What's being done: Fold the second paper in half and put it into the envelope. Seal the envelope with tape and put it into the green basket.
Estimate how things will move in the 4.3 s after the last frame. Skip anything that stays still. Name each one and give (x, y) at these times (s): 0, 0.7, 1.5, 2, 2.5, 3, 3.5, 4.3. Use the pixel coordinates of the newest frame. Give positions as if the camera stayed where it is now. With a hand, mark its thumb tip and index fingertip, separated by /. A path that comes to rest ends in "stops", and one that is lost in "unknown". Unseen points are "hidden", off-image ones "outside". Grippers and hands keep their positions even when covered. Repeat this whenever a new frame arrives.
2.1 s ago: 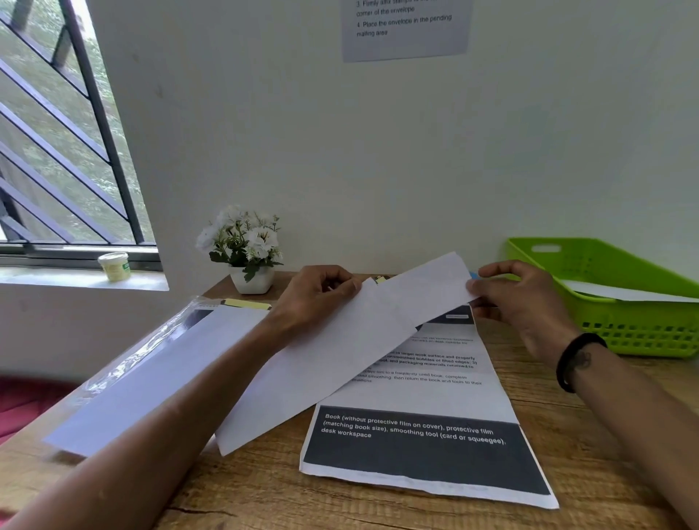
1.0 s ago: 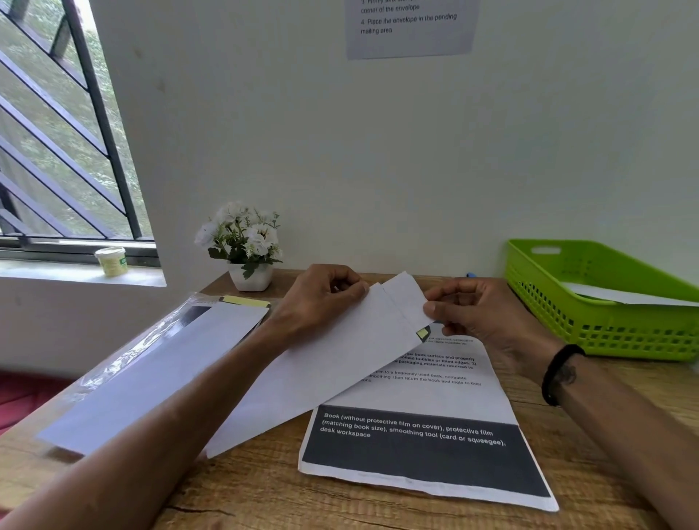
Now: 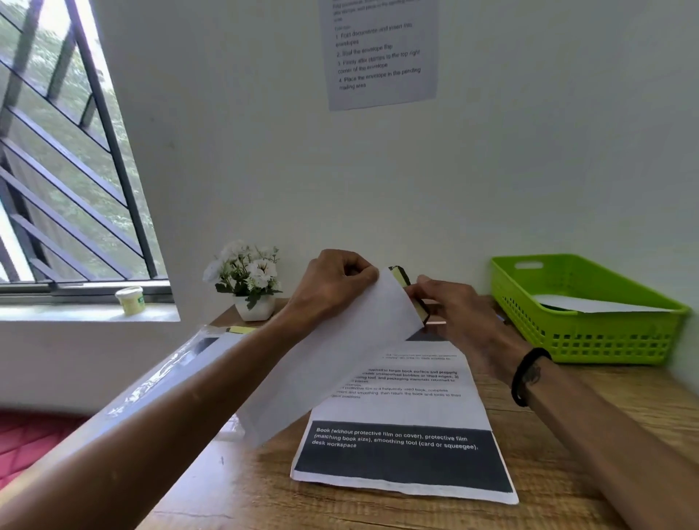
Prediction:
long white envelope: (333, 352) (396, 398) (418, 433) (429, 424) (437, 407) (383, 396) (395, 386) (394, 391)
left hand: (371, 266)/(374, 277) (377, 288)/(381, 299) (384, 326)/(381, 320) (380, 329)/(373, 315) (386, 317)/(393, 322) (364, 319)/(375, 326) (341, 302)/(341, 327) (334, 316)/(330, 311)
right hand: (417, 278)/(398, 298) (412, 304)/(417, 278) (396, 330)/(396, 324) (402, 329)/(407, 311) (429, 290)/(423, 294) (396, 308)/(401, 298) (413, 333)/(422, 324) (410, 330)/(413, 334)

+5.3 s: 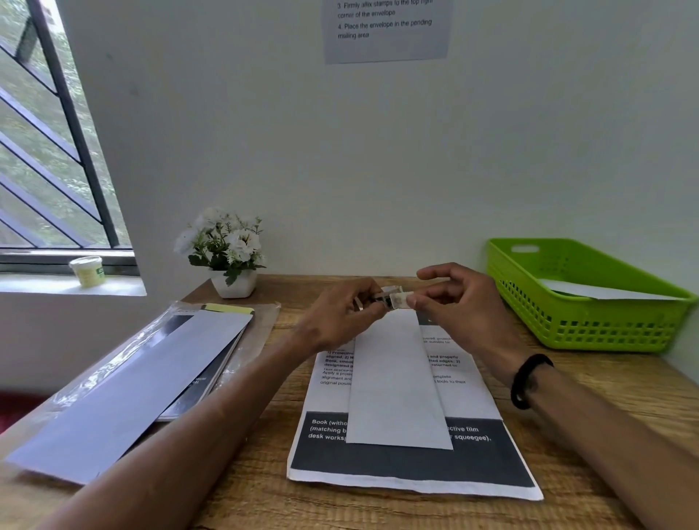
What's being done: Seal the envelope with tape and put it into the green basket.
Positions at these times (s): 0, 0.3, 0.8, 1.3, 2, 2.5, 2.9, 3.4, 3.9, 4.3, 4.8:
small patterned tape roll: (384, 298) (338, 280) (326, 290) (315, 300) stops
stamp-like piece of tape: (402, 299) (408, 295) (413, 328) (416, 331) (405, 316) (411, 302) (408, 308) (408, 303) (439, 409) (425, 432) (430, 439)
left hand: (383, 303)/(379, 308) (342, 286)/(338, 290) (341, 295)/(348, 280) (411, 327)/(392, 325) (403, 310)/(401, 314) (406, 306)/(405, 308) (400, 300)/(399, 310) (391, 289)/(393, 305) (418, 366)/(398, 379) (429, 409)/(408, 389) (422, 413)/(410, 385)
right hand: (411, 297)/(420, 277) (424, 292)/(430, 283) (423, 294)/(427, 290) (419, 319)/(421, 314) (408, 313)/(407, 295) (418, 295)/(429, 287) (413, 303)/(425, 290) (417, 304)/(426, 293) (452, 409)/(460, 388) (431, 436)/(450, 413) (430, 441)/(448, 414)

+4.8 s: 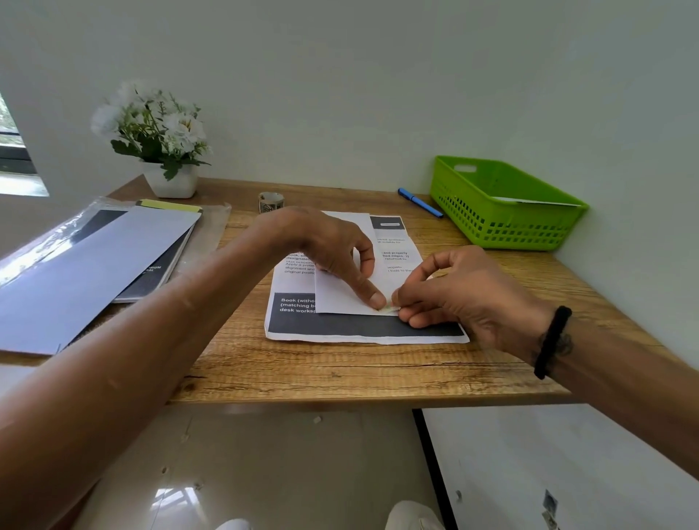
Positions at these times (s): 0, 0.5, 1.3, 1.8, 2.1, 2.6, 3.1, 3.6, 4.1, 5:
long white envelope: (341, 288) (341, 288) (341, 288) (341, 288) (341, 288) (341, 288) (352, 272) (359, 275) (364, 265) (375, 196)
stamp-like piece of tape: (389, 307) (387, 307) (388, 309) (388, 309) (388, 309) (388, 309) (387, 303) (380, 307) (382, 304) (414, 249)
left hand: (381, 291)/(368, 274) (377, 295)/(367, 275) (383, 288)/(365, 273) (384, 299)/(372, 275) (381, 300)/(369, 273) (379, 292)/(369, 271) (354, 202)/(339, 205) (353, 193)/(341, 202) (344, 218)/(341, 226) (338, 175)/(341, 178)
right hand: (391, 305)/(404, 288) (394, 306)/(412, 295) (403, 316)/(407, 302) (395, 304)/(406, 296) (389, 302)/(407, 296) (392, 296)/(409, 296) (391, 256)/(409, 258) (384, 264)/(395, 263) (386, 262)/(396, 264) (394, 111)/(380, 96)

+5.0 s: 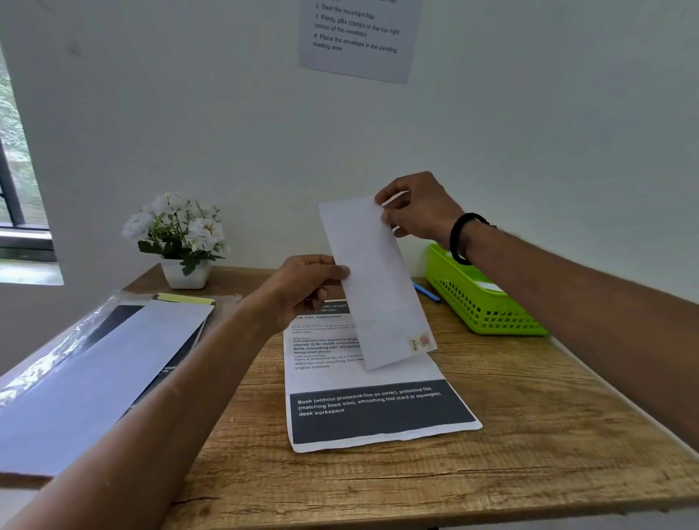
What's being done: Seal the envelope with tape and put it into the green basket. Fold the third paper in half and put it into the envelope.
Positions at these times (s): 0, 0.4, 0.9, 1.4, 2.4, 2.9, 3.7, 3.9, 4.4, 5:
long white envelope: (375, 281) (383, 268) (370, 233) (368, 242) (516, 239) (556, 276) (521, 280) (518, 289) (512, 287) (512, 287)
printed sheet with dark bands: (366, 382) (366, 382) (366, 382) (366, 382) (366, 382) (366, 382) (366, 382) (366, 382) (366, 382) (390, 364)
stamp-like piece of tape: (418, 344) (413, 343) (353, 307) (339, 312) (442, 230) hidden hidden hidden hidden hidden
left hand: (345, 273)/(347, 274) (354, 252)/(353, 253) (350, 228)/(346, 223) (342, 227)/(339, 229) (351, 264)/(349, 265) (561, 310)/(536, 294) (554, 284)/(533, 270) (531, 281)/(525, 278) (350, 308)/(360, 309) (351, 316)/(321, 313)
right hand: (392, 219)/(379, 207) (394, 190)/(403, 158) (407, 155)/(405, 143) (425, 178)/(395, 182) (606, 265)/(612, 256) (597, 301)/(612, 298) (550, 279)/(581, 284) (537, 287)/(561, 292) (404, 349)/(416, 351) (406, 390)/(421, 369)

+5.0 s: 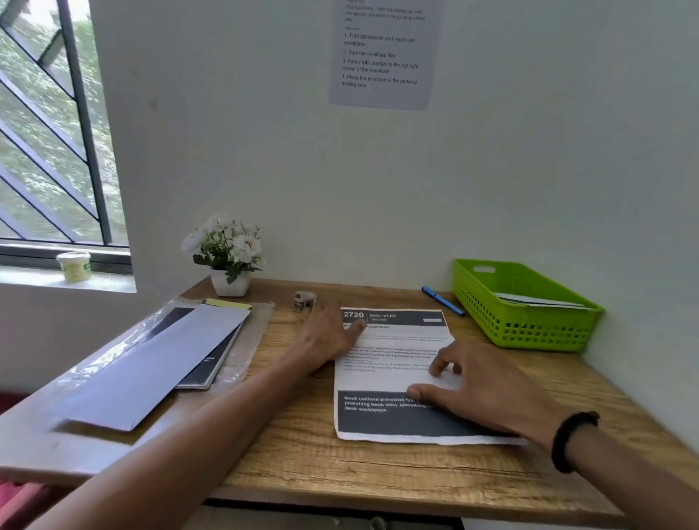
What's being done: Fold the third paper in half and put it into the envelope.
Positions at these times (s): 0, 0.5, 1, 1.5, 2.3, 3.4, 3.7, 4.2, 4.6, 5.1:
printed sheet with dark bands: (399, 366) (384, 351) (386, 350) (391, 355) (387, 349) (385, 357) (386, 356) (387, 335) (382, 331) (370, 324)
left hand: (369, 323)/(344, 321) (350, 312)/(338, 304) (340, 296)/(332, 291) (334, 304)/(338, 301) (327, 306)/(330, 299) (353, 302)/(347, 299) (376, 305)/(376, 300) (347, 287)/(348, 288) (325, 277)/(325, 279) (331, 290)/(331, 292)
right hand: (411, 390)/(431, 373) (403, 316)/(416, 309) (429, 311)/(436, 287) (425, 303)/(429, 293) (427, 302)/(430, 291) (398, 307)/(402, 304) (383, 305)/(380, 307) (410, 294)/(410, 296) (432, 285)/(431, 288) (418, 301)/(421, 289)

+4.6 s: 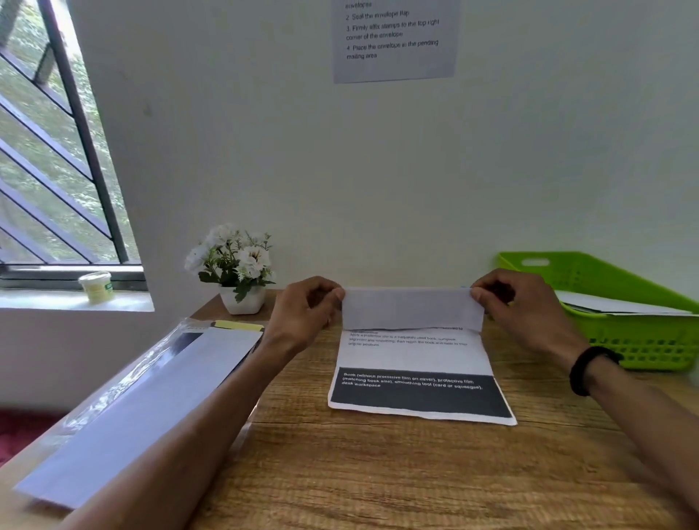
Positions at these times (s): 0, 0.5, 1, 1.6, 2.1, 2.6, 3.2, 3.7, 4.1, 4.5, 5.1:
printed sheet with dark bands: (415, 355) (399, 347) (412, 348) (416, 335) (414, 349) (408, 364) (403, 333) (405, 338) (407, 338) (402, 340) (403, 332)
left hand: (342, 290)/(342, 292) (350, 304)/(351, 305) (354, 311)/(357, 310) (338, 312)/(352, 313) (368, 299)/(367, 285) (407, 323)/(405, 319) (359, 310)/(357, 311) (355, 313)/(350, 304) (347, 331)/(357, 318) (349, 315)/(350, 312) (362, 321)/(362, 303)
right hand: (475, 290)/(473, 294) (458, 313)/(460, 296) (464, 317)/(467, 307) (471, 315)/(469, 301) (450, 306)/(451, 299) (412, 327)/(409, 324) (445, 311)/(452, 314) (449, 331)/(452, 309) (458, 323)/(457, 317) (451, 343)/(445, 341) (435, 330)/(443, 300)

